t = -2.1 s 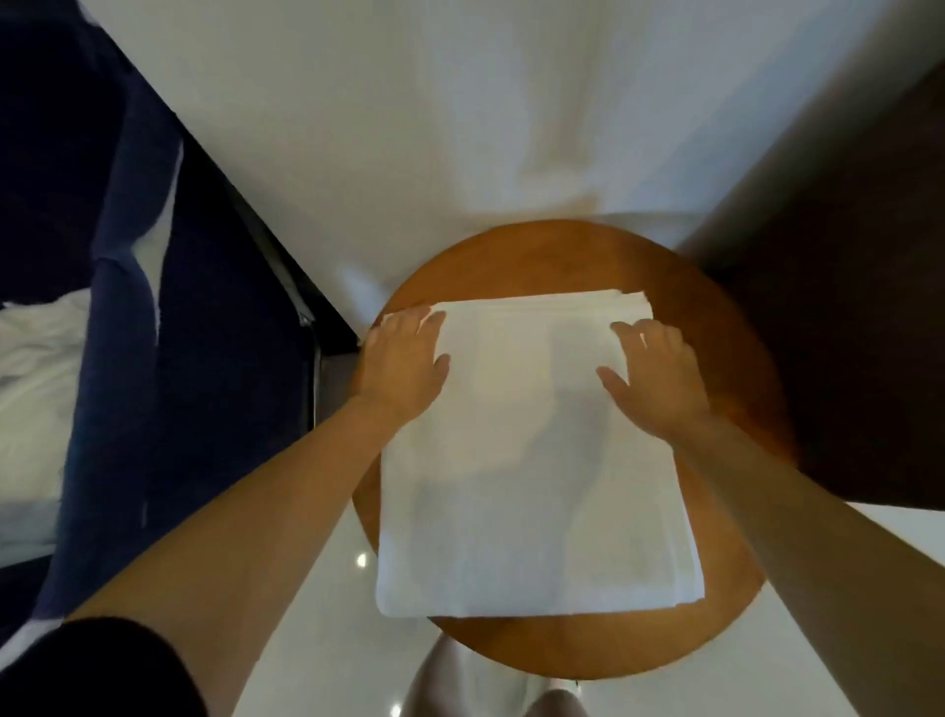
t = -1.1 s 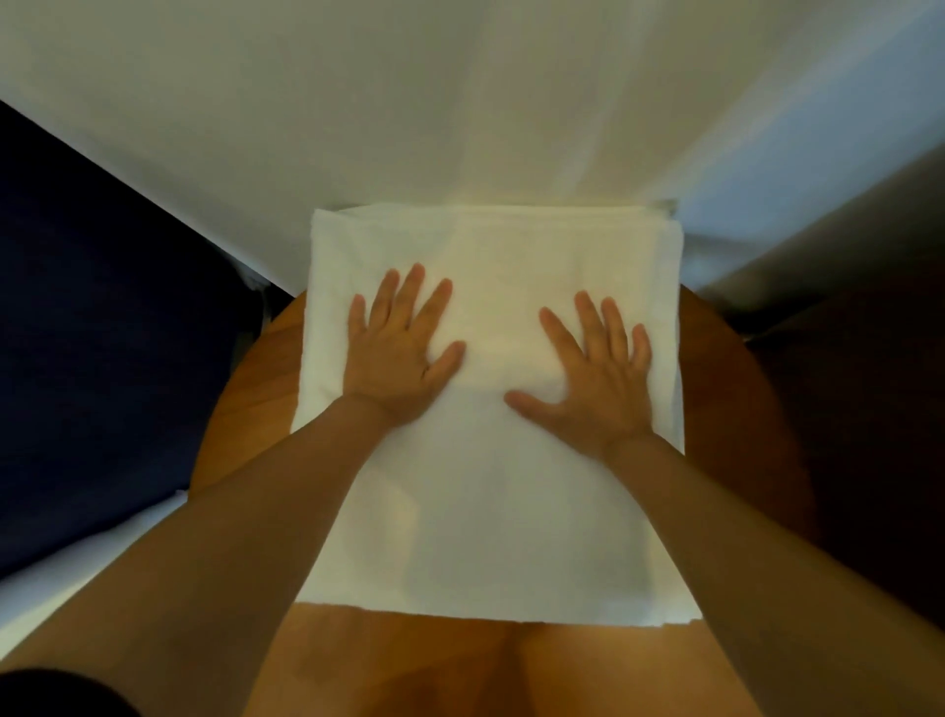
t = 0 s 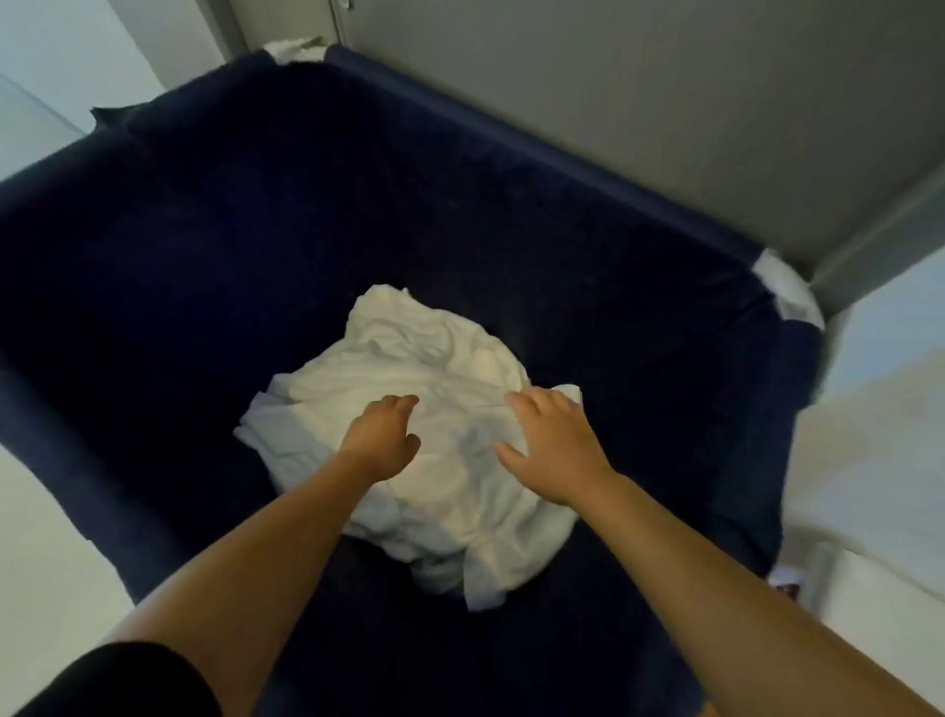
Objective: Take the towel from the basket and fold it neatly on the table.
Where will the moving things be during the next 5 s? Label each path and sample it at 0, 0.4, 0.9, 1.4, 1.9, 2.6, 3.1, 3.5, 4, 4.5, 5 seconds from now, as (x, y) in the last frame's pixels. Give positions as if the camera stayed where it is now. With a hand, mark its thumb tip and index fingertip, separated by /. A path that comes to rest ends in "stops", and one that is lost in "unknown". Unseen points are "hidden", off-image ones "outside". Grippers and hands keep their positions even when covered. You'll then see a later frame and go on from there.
white towel: (428, 421) (428, 421) (386, 400) (401, 369) (434, 373) hidden hidden hidden hidden hidden hidden
left hand: (417, 432)/(414, 392) (370, 415)/(370, 393) (402, 417)/(385, 381) (417, 339)/(423, 330) (454, 284)/(483, 299) unknown
right hand: (491, 431)/(503, 388) (393, 414)/(407, 376) (402, 416)/(416, 385) (407, 383)/(435, 356) (462, 282)/(470, 311) unknown

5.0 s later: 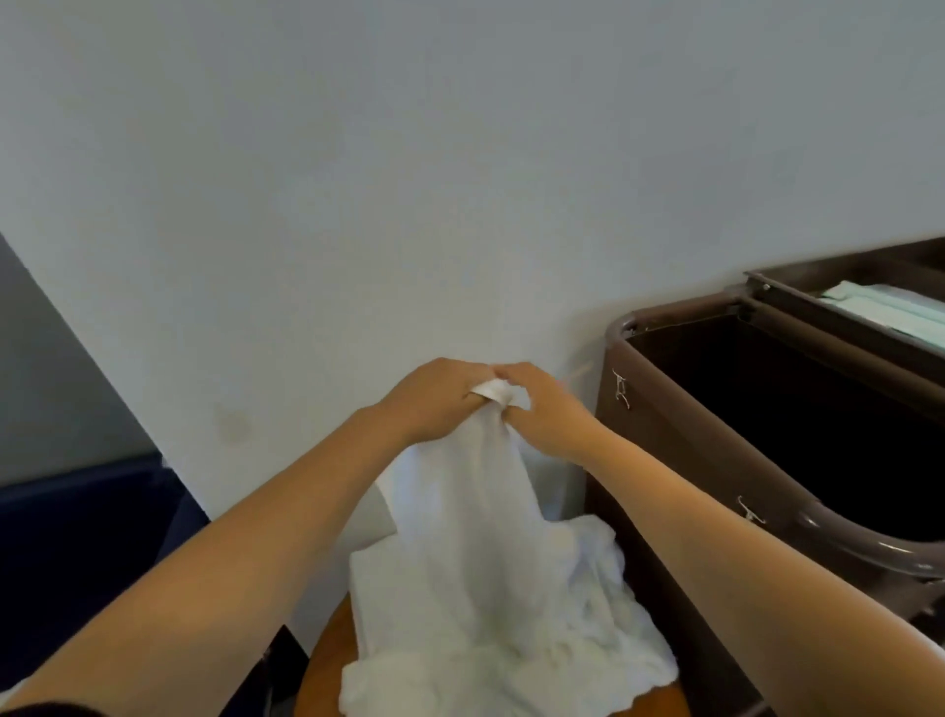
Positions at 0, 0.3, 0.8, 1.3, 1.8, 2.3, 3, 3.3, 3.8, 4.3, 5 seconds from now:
white towel: (495, 569) (466, 591) (470, 608) (464, 623) (461, 602) (452, 634) (450, 629) (453, 627) (425, 540) (411, 527) (420, 541)
left hand: (493, 385)/(494, 399) (441, 405)/(426, 419) (398, 393)/(396, 406) (437, 461)/(438, 416) (347, 373)/(330, 392) (438, 462)/(426, 465) (452, 465)/(454, 410) (446, 433)/(425, 435) (434, 369)/(412, 281) (395, 300)/(371, 312) (371, 345)/(372, 353)
right hand: (500, 402)/(487, 372) (453, 415)/(454, 433) (502, 453)/(506, 468) (412, 413)/(426, 432) (494, 459)/(503, 483) (414, 428)/(432, 441) (426, 414)/(443, 435) (469, 429)/(474, 444) (493, 334)/(494, 364) (492, 409)/(489, 419) (476, 407)/(493, 432)

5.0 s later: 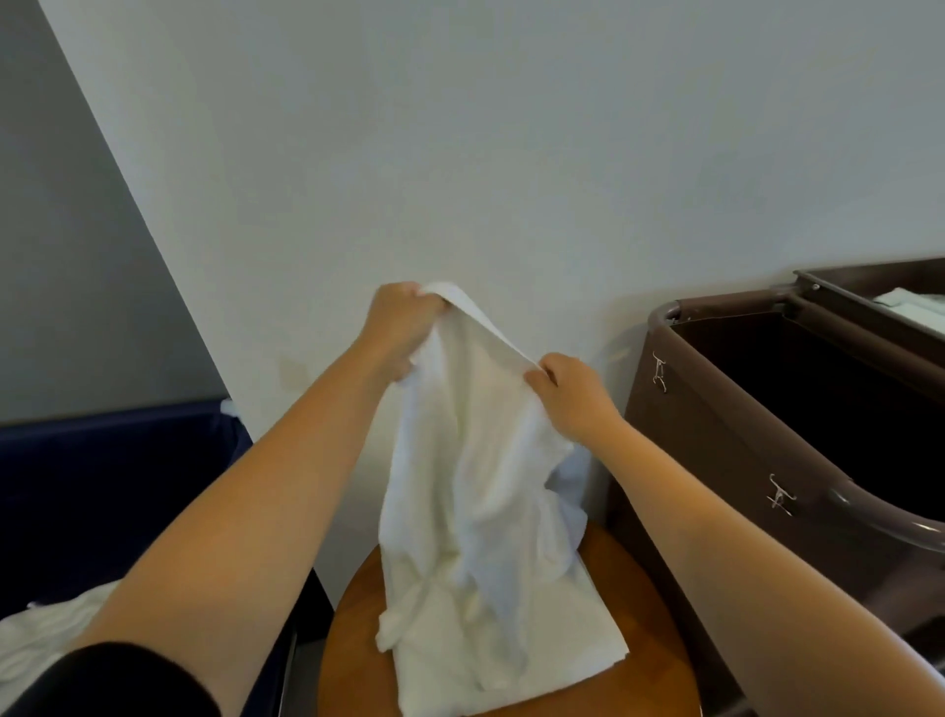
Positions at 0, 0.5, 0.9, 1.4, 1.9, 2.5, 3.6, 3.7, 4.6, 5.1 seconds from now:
white towel: (472, 480) (481, 533) (452, 544) (463, 538) (470, 540) (494, 543) (487, 549) (490, 544) (463, 275) (461, 282)
left hand: (443, 301)/(444, 307) (502, 437)/(501, 425) (504, 537)/(504, 530) (548, 582)/(523, 584) (532, 573)/(521, 552) (495, 546)/(490, 539) (447, 519)/(438, 529) (438, 492)/(430, 506) outside outside/(304, 5)
right hand: (529, 369)/(545, 391) (502, 407)/(501, 409) (512, 524)/(511, 491) (538, 586)/(541, 578) (575, 588)/(568, 588) (597, 581)/(585, 576) (618, 551)/(612, 543) (619, 526)/(612, 524) (723, 2)/(688, 1) outside/(690, 7)

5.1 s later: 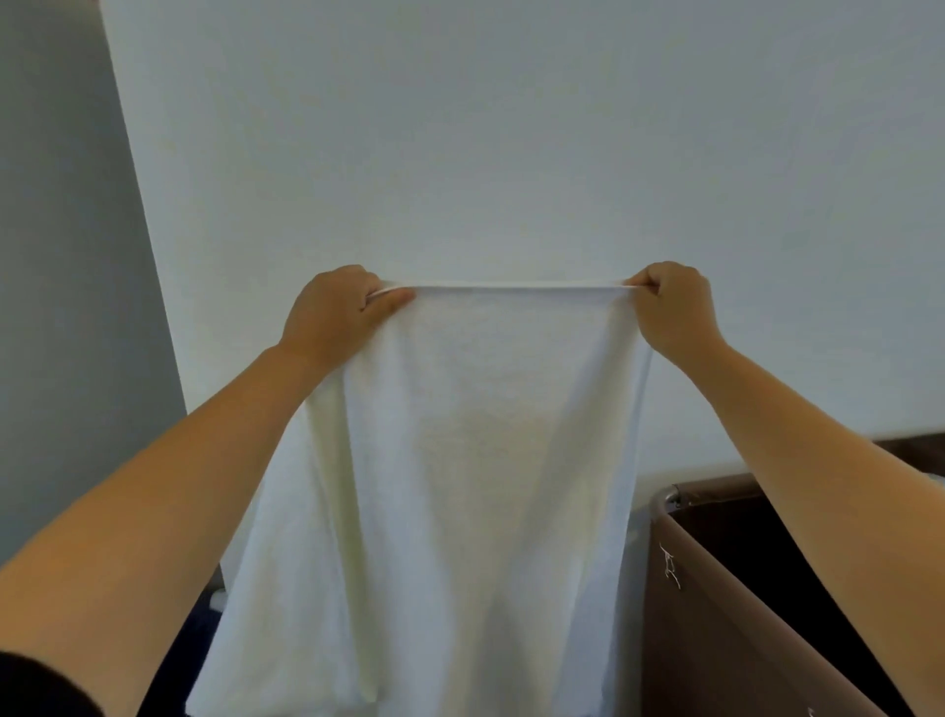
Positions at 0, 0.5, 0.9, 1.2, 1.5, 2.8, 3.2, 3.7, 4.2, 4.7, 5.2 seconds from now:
white towel: (465, 503) (472, 552) (478, 716) outside outside outside (490, 706) outside outside outside outside
left hand: (409, 287)/(354, 311) (477, 368)/(434, 386) (467, 547)/(459, 540) (424, 601)/(437, 583) (367, 617)/(375, 617) (446, 623)/(437, 638) (385, 552)/(356, 575) (440, 652)/(438, 658) outside outside outside
right hand: (654, 290)/(630, 293) (518, 356)/(507, 354) (465, 547)/(500, 561) (474, 580)/(508, 602) (511, 573)/(546, 594) (506, 580)/(538, 599) (556, 526)/(587, 547) (522, 646)/(554, 603) outside outside outside

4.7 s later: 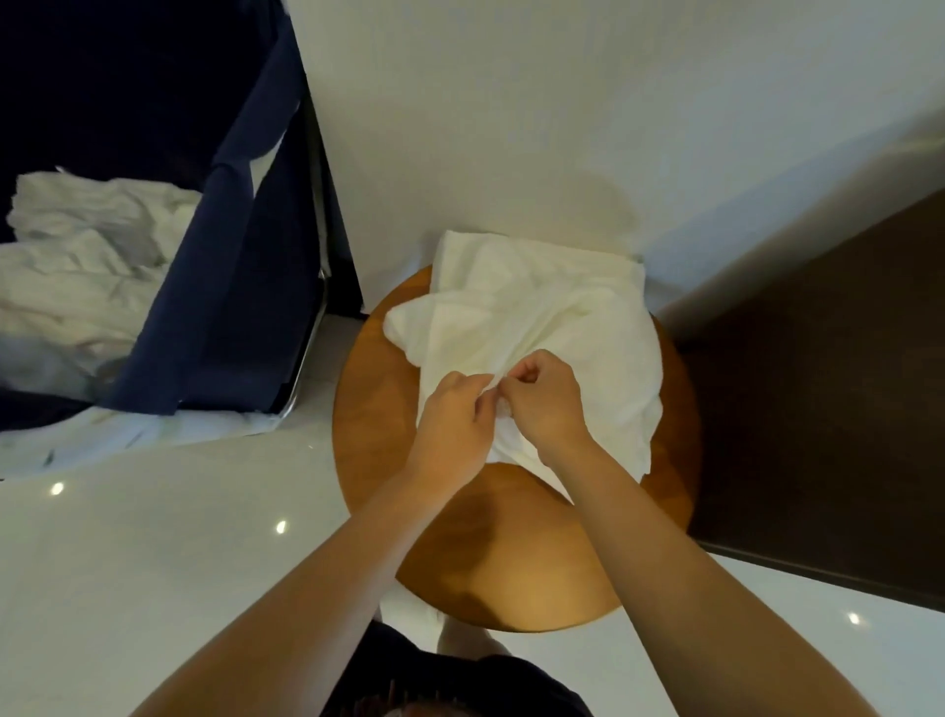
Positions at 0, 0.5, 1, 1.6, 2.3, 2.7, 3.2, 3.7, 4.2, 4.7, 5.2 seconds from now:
white towel: (546, 377) (543, 365) (506, 372) (500, 369) hidden hidden hidden hidden hidden hidden hidden
left hand: (488, 384)/(497, 377) (457, 398)/(453, 400) (348, 360)/(346, 357) (374, 334)/(379, 339) unknown
right hand: (509, 383)/(509, 381) (489, 384)/(475, 379) (522, 346)/(528, 327) (535, 350)/(572, 356) outside unknown

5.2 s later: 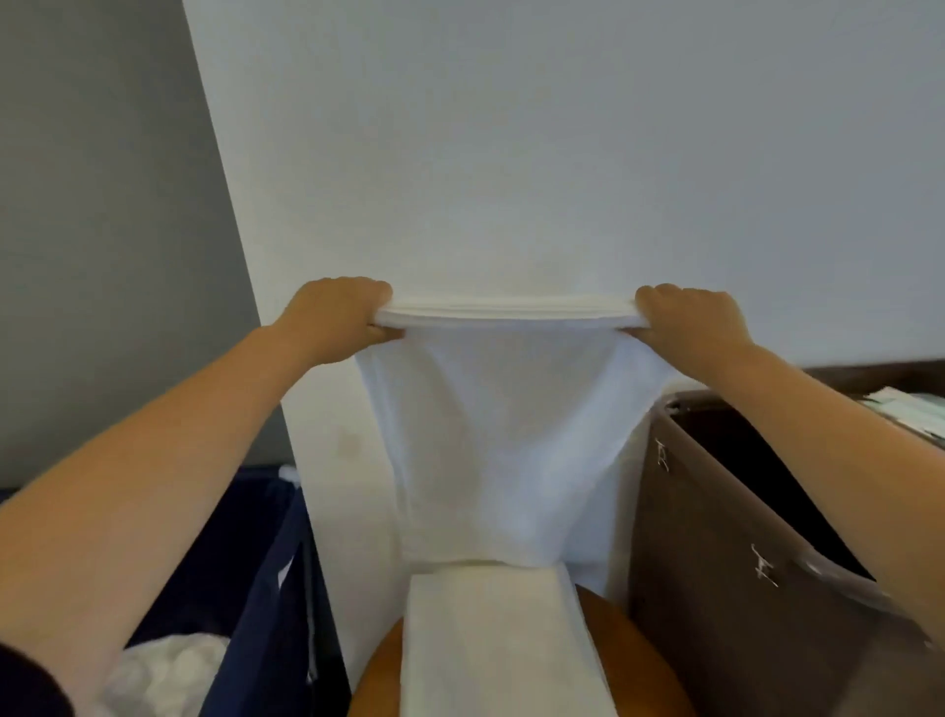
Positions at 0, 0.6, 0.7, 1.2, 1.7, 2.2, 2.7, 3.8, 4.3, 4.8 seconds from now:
white towel: (502, 429) outside outside (515, 684) (501, 652) (500, 679) (492, 658) hidden hidden hidden
white towel: hidden hidden hidden hidden hidden hidden hidden outside outside (68, 701)
left hand: (405, 322)/(373, 316) outside outside (418, 608)/(400, 596) (433, 587)/(426, 561) (472, 643)/(466, 619) (413, 593)/(402, 569) outside outside (93, 687)/(99, 681)
right hand: (614, 319)/(651, 308) outside/(684, 715) outside/(676, 698) (580, 591)/(592, 573) (528, 578)/(539, 544) (516, 641)/(531, 621) (436, 598)/(444, 573) outside/(104, 698) outside outside/(88, 665)

